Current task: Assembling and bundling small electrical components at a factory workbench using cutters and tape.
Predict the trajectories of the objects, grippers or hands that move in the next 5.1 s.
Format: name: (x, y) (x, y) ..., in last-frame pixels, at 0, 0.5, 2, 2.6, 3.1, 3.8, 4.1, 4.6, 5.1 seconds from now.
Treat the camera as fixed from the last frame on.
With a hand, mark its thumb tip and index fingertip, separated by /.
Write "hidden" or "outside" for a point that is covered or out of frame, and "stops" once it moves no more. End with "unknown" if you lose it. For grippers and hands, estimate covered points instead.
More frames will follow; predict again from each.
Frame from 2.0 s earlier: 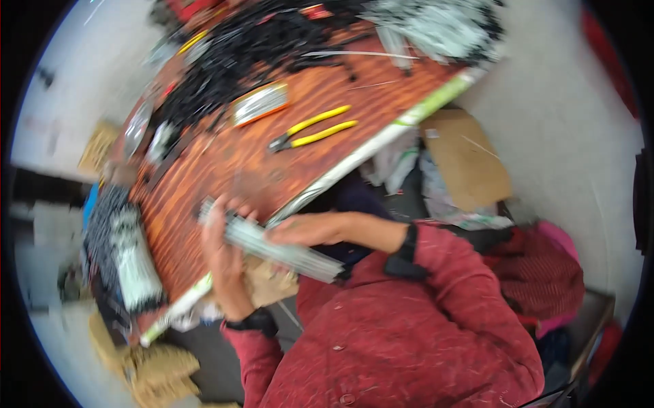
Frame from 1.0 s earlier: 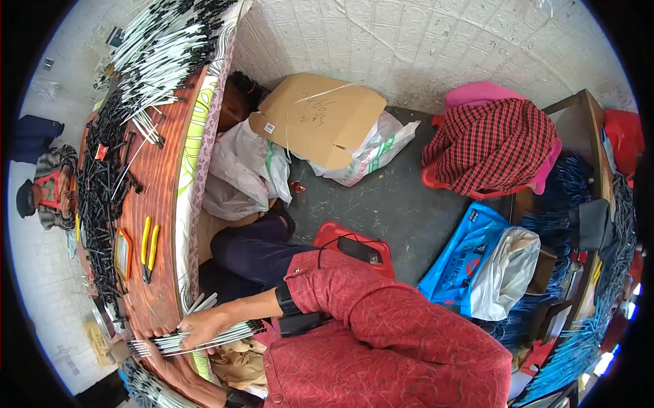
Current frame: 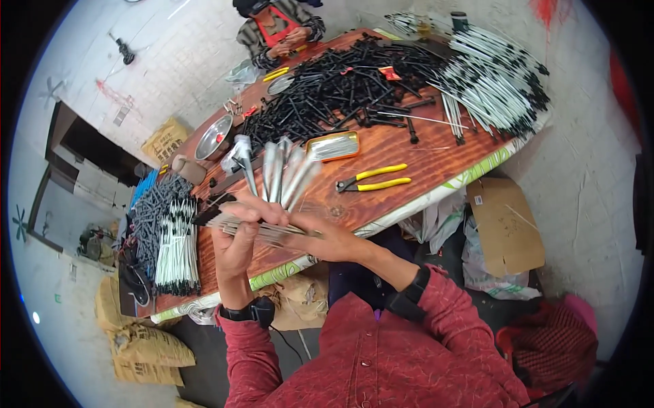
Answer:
bundle of white ribs with black joints: (268, 212) (276, 225) (305, 227) (301, 221) (302, 223) (297, 227) (302, 226) stops
left hand: (253, 232)/(256, 212) (244, 182)/(250, 174) (322, 246)/(326, 243) (324, 253)/(328, 245) (321, 249)/(323, 236) (297, 244)/(310, 221) (281, 246)/(281, 211) (335, 272)/(311, 207) (339, 276)/(329, 227)
right hand: (279, 245)/(276, 238) (281, 237)/(274, 235) (301, 194)/(292, 209) (314, 248)/(295, 221) (318, 266)/(308, 249) (299, 255)/(296, 238) (303, 251)/(305, 242) (316, 261)/(308, 247) (324, 263)/(304, 247)

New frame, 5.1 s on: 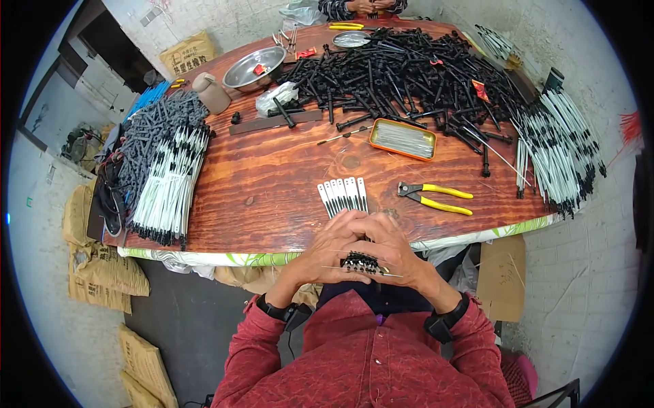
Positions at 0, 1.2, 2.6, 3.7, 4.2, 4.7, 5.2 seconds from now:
bundle of white ribs with black joints: (349, 216) (353, 221) (359, 225) (357, 240) (355, 237) (352, 237) (345, 235)
yellow-handled cutters: (431, 196) (432, 195) (447, 191) stops
left hand: (364, 286)/(375, 230) (369, 268)/(378, 254) (365, 273)/(379, 259) (363, 280)/(375, 266) (359, 283)/(375, 267) (356, 298)/(374, 270) (356, 279)/(365, 267)
right hand: (357, 270)/(345, 248) (409, 223)/(405, 191) (398, 151)/(400, 145) (402, 164)/(400, 157) (415, 146)/(416, 142) (418, 143)/(421, 141) (449, 159)/(449, 156)

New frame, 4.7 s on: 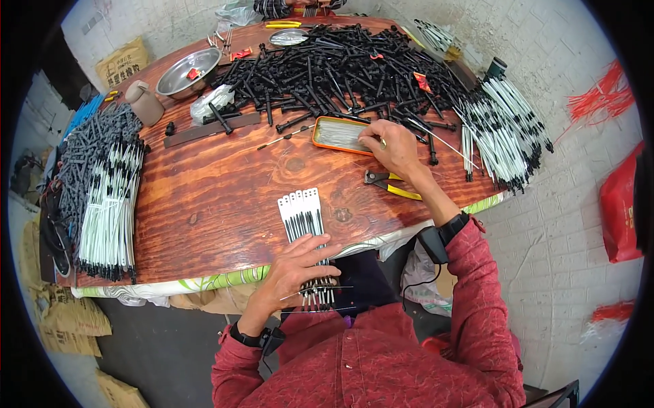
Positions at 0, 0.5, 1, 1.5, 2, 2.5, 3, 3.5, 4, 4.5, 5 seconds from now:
thin metal wire pin: hidden (390, 147) (359, 180) (327, 212) (326, 212) (325, 212) (323, 211) (320, 209) (316, 211) (310, 212) (307, 214)
left hand: (327, 305)/(337, 273) (320, 285)/(327, 271) (316, 275)/(325, 265) (330, 284)/(338, 272) (335, 285)/(343, 272) (337, 286)/(342, 272) (337, 286)/(342, 273) (336, 287)/(342, 273) (330, 283)/(341, 272) (337, 285)/(342, 270) (340, 285)/(342, 269)
right hand: (364, 139)/(367, 136) (400, 152)/(399, 149) (454, 215)/(450, 209) (355, 216)/(340, 207) (348, 215)/(332, 206) (345, 213)/(332, 205) (338, 208)/(333, 204) (336, 208)/(327, 203) (336, 209)/(322, 205) (333, 213)/(316, 207) (330, 213)/(312, 208)

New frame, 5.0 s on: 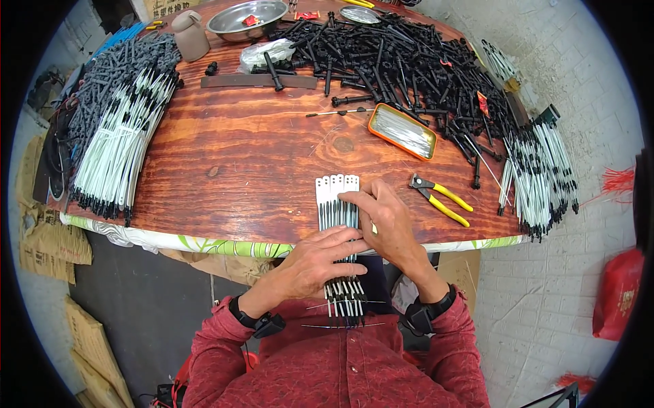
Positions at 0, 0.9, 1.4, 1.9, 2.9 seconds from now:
left hand: (354, 285)/(362, 269) (344, 280)/(362, 269) (341, 281)/(364, 272) (342, 280)/(362, 270) (340, 288)/(358, 272)
right hand: (366, 207)/(350, 197) (353, 207)/(344, 199) (354, 208)/(344, 201) (347, 209)/(337, 200) (348, 216)/(332, 204)

